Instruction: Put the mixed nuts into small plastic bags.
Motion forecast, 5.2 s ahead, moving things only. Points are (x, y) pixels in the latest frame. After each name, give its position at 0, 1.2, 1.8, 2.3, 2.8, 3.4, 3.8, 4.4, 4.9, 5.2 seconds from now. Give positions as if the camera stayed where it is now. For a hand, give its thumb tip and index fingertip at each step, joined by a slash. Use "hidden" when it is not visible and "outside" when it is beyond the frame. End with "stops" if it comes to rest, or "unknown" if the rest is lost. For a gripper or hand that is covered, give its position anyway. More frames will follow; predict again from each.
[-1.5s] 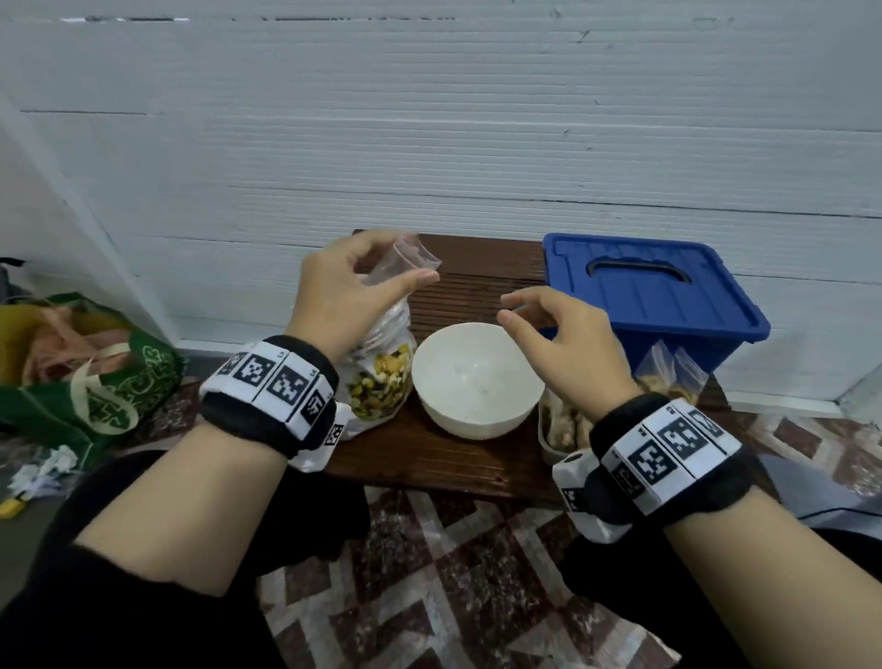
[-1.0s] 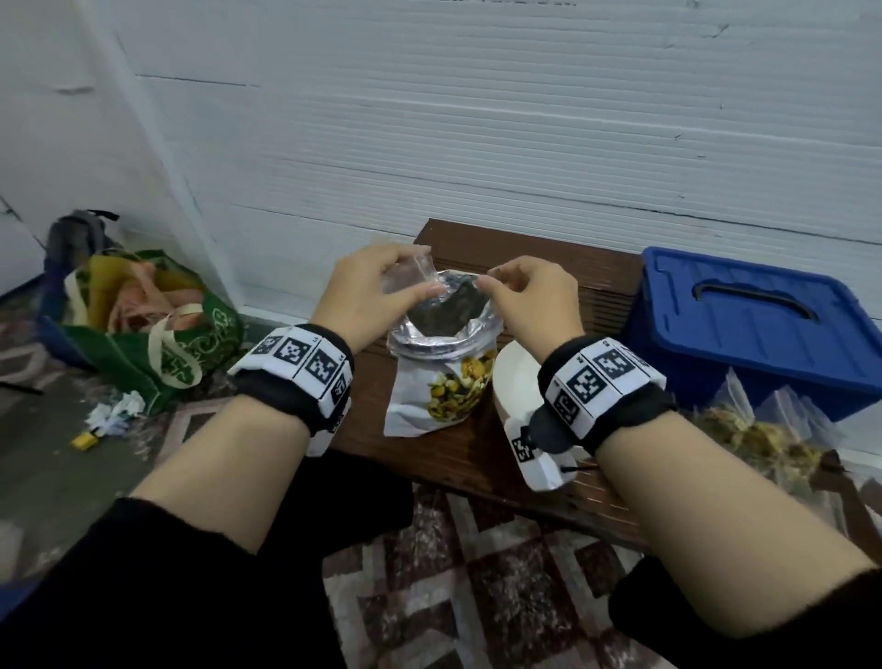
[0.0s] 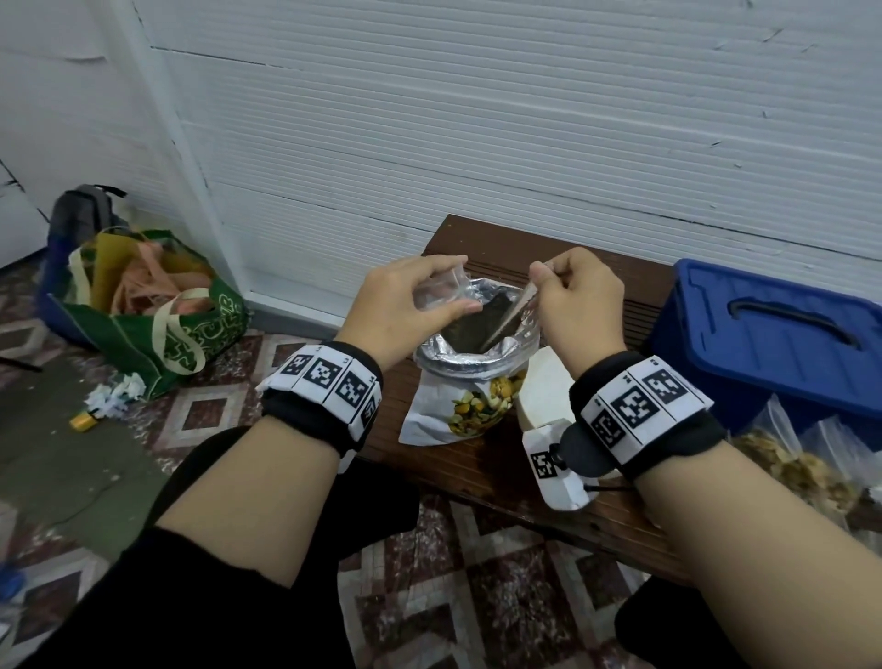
small clear plastic bag: (441, 288) (464, 293) (426, 273) (440, 293) (442, 297) (440, 294) (451, 295) (437, 292) stops
long metal spoon: (510, 316) (539, 239) (558, 235) (545, 273) (535, 300) (575, 259) (522, 240) (526, 279) (506, 314) (530, 305)
left hand: (479, 311)/(466, 260) (502, 322)/(485, 270) (464, 284)/(444, 268) (480, 313)/(462, 282) (481, 314)/(462, 279) (480, 319)/(465, 274) (493, 318)/(477, 270) (473, 307)/(457, 280) stops
right hand: (538, 264)/(541, 285) (595, 172)/(595, 190) (619, 154)/(627, 174) (499, 300)/(512, 312) (598, 248)/(598, 269) (659, 200)/(648, 225) (578, 171)/(584, 192) (553, 219)/(559, 239) (505, 291)/(519, 309) (583, 253)/(583, 275)

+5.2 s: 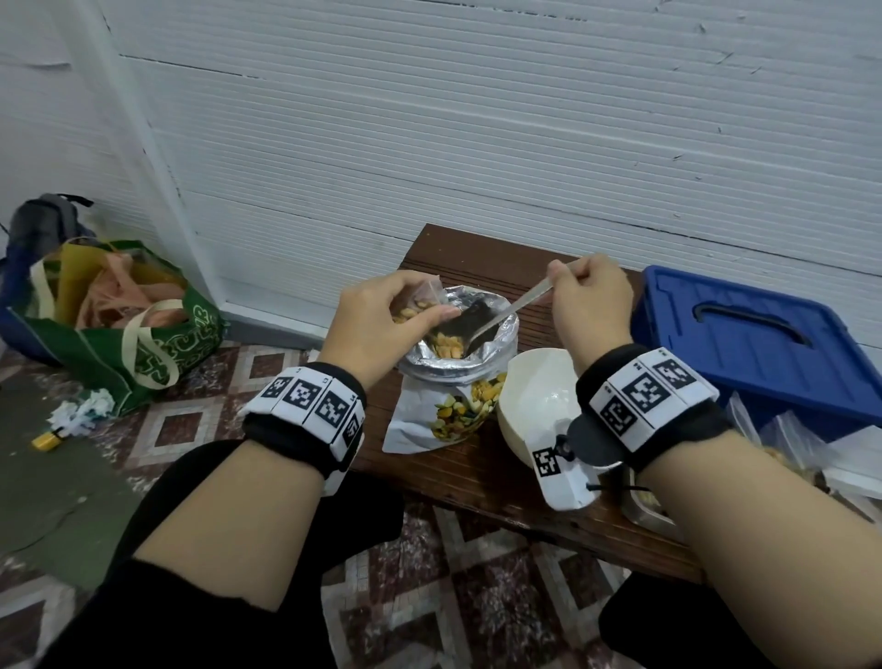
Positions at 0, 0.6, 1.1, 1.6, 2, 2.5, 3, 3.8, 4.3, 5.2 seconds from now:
small clear plastic bag: (418, 299) (413, 299) (431, 298) (402, 278) (409, 275) (526, 278) (761, 416) (732, 421) (707, 431) (713, 438)
long metal spoon: (507, 312) (549, 262) (501, 250) (541, 248) (493, 312) (503, 309) (513, 306) stops
left hand: (455, 314)/(436, 288) (454, 318)/(441, 278) (469, 315)/(454, 276) (410, 266)/(412, 271) (416, 263)/(419, 266) (525, 259)/(533, 252) (739, 456)/(725, 357) (702, 445)/(706, 413) (696, 454)/(682, 421) (600, 433)/(589, 377)
right hand: (556, 261)/(557, 282) (628, 202)/(628, 222) (550, 190)/(558, 209) (620, 199)/(625, 225) (494, 304)/(502, 321) (586, 249)/(556, 288) (749, 357)/(742, 398) (785, 361)/(782, 393) (778, 376)/(768, 401) (776, 374)/(761, 390)

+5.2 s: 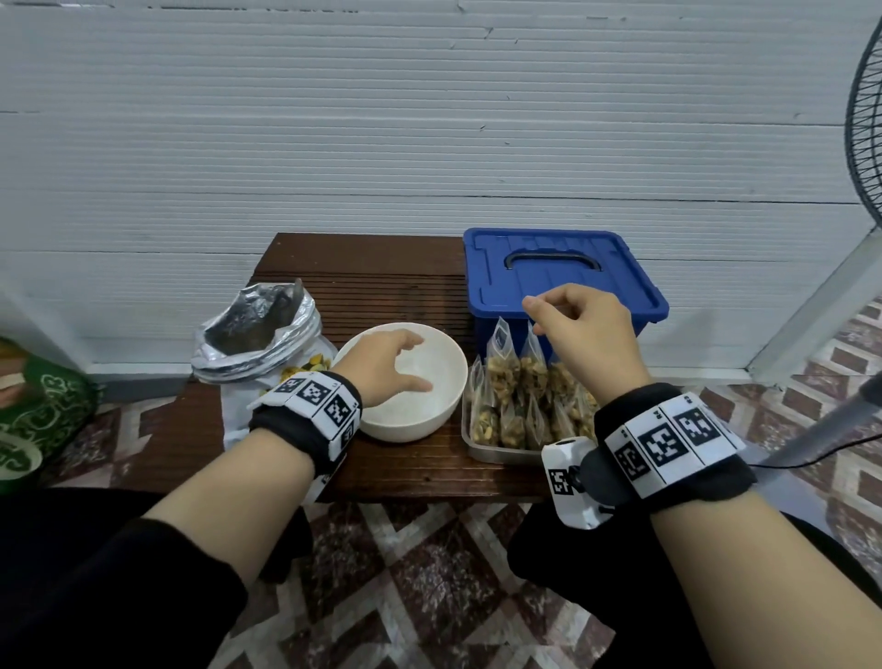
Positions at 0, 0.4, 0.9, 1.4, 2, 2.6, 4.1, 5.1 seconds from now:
small clear plastic bag: hidden hidden (411, 365) (449, 330) (466, 324) (467, 326) (184, 277) (215, 291)
long metal spoon: (298, 288) (298, 288) (298, 288) (298, 288) (298, 288) (298, 288) hidden (284, 314)
left hand: (433, 387)/(422, 340) (421, 417)/(414, 371) (424, 362)/(411, 385) (439, 294)/(460, 320) (461, 319)/(444, 295) (501, 367)/(483, 291) (217, 277)/(203, 244) (245, 305)/(232, 262)
right hand: (529, 294)/(527, 311) (506, 298)/(507, 312) (498, 314)/(499, 331) (455, 332)/(462, 331) (473, 321)/(475, 337) (476, 316)/(478, 333) (274, 282)/(293, 282) (295, 277)/(297, 297)

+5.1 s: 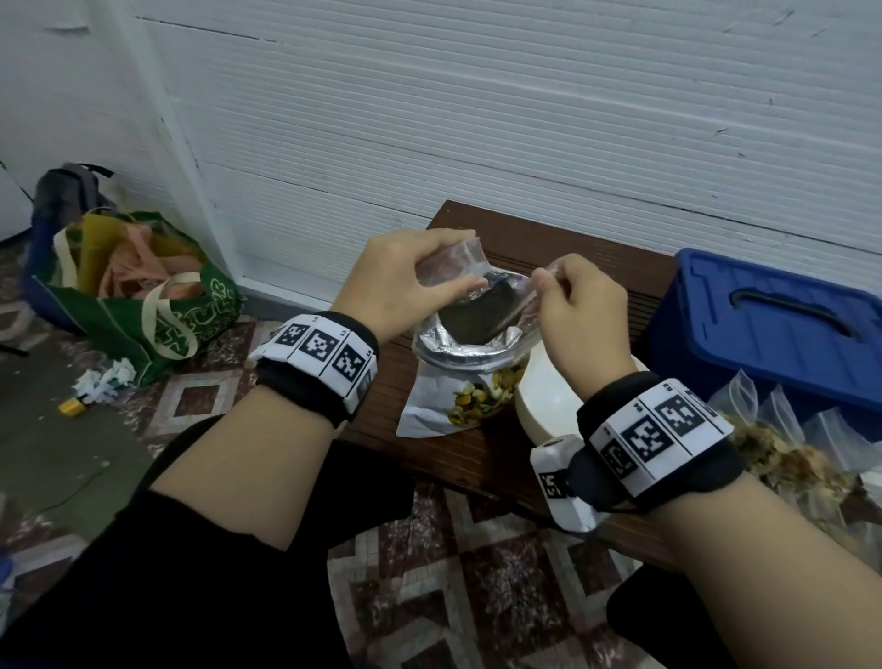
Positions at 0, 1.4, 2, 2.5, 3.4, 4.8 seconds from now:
small clear plastic bag: (452, 265) (452, 254) (437, 266) (441, 269) (439, 268) (445, 247)
long metal spoon: (515, 308) (544, 196) (489, 303) (528, 301) (578, 232) (618, 181)
left hand: (480, 288)/(472, 239) (479, 277)/(471, 247) (463, 291)/(460, 259) (468, 294)/(464, 256) (469, 295)/(467, 249) (472, 258)/(463, 247)
right hand: (540, 272)/(534, 294) (603, 143)/(580, 153) (494, 306)/(491, 317) (584, 245)/(559, 262) (662, 179)/(626, 195) (721, 117)/(694, 121)

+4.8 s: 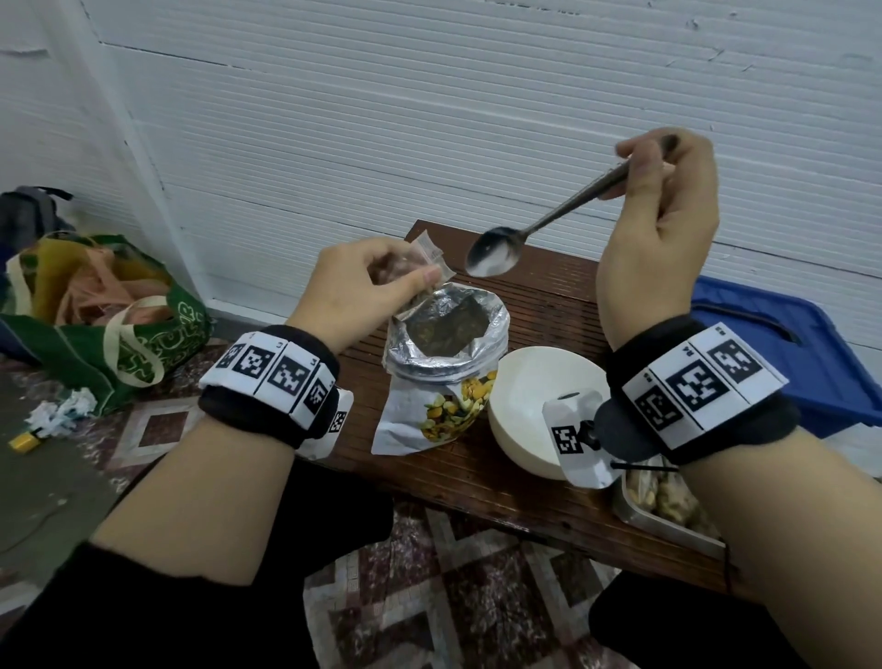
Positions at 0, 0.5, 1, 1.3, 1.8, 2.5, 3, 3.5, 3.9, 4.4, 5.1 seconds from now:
small clear plastic bag: (413, 269) (420, 273) (423, 276) (410, 270) (401, 285) (414, 268) (401, 269) (529, 293) (688, 379) (753, 447) (741, 492)
long metal spoon: (568, 207) (461, 309) (477, 328) (502, 311) (540, 259) (516, 193) (492, 312) (496, 307) stops
left hand: (440, 278)/(431, 269) (447, 290)/(436, 281) (449, 295)/(440, 283) (436, 282)/(430, 272) (431, 308)/(424, 284) (437, 280)/(423, 265) (423, 253)/(413, 232) (557, 278)/(549, 245) (714, 393)/(707, 324) (755, 468)/(744, 409) (775, 544)/(751, 477)
right hand: (656, 150)/(632, 153) (466, 316)/(466, 330) (487, 295)/(479, 316) (561, 265)/(535, 286) (618, 224)/(587, 231) (594, 137)/(568, 139) (498, 284)/(496, 302) (584, 236)/(560, 288) (722, 338)/(711, 376) (764, 408)/(789, 451) (803, 465)/(804, 487)

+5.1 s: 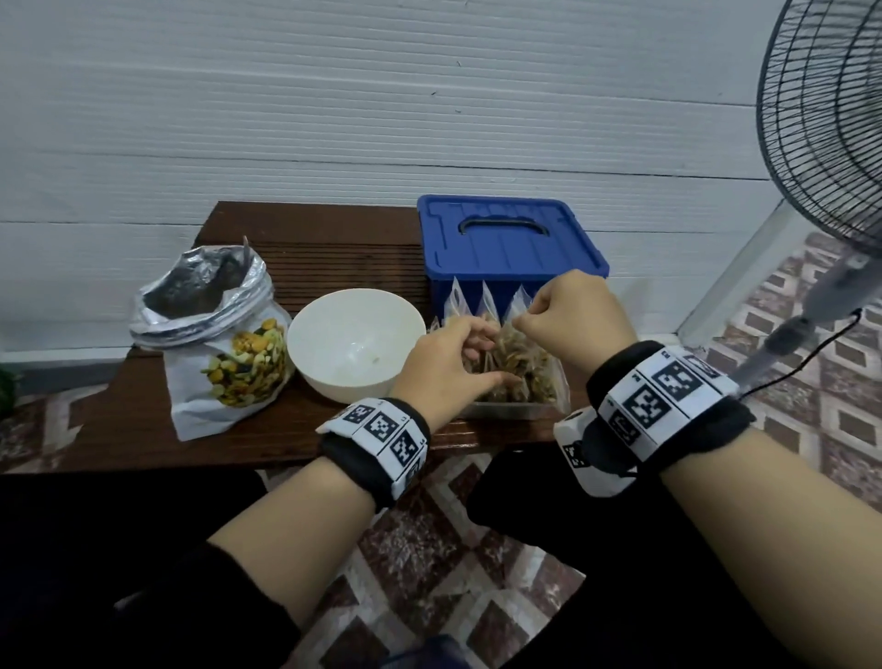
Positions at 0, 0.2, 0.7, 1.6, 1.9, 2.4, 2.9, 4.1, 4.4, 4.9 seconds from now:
small clear plastic bag: hidden hidden hidden hidden (384, 328) (387, 288) (394, 274) (395, 302) (389, 299) (273, 245)
left hand: (520, 383)/(499, 339) (528, 376)/(503, 339) (524, 377)/(494, 345) (392, 364)/(393, 342) (377, 330)/(391, 319) (371, 268)/(360, 248) (368, 287)/(349, 253) (426, 319)/(408, 289) (415, 321)/(399, 283) (318, 257)/(295, 220)
right hand: (525, 316)/(534, 333) (513, 326)/(522, 346) (498, 310)/(513, 321) (460, 298)/(466, 309) (449, 298)/(454, 307) (407, 287)/(421, 271) (435, 276)/(440, 266) (423, 289)/(431, 271) (422, 286)/(419, 278) (373, 256)/(369, 265)

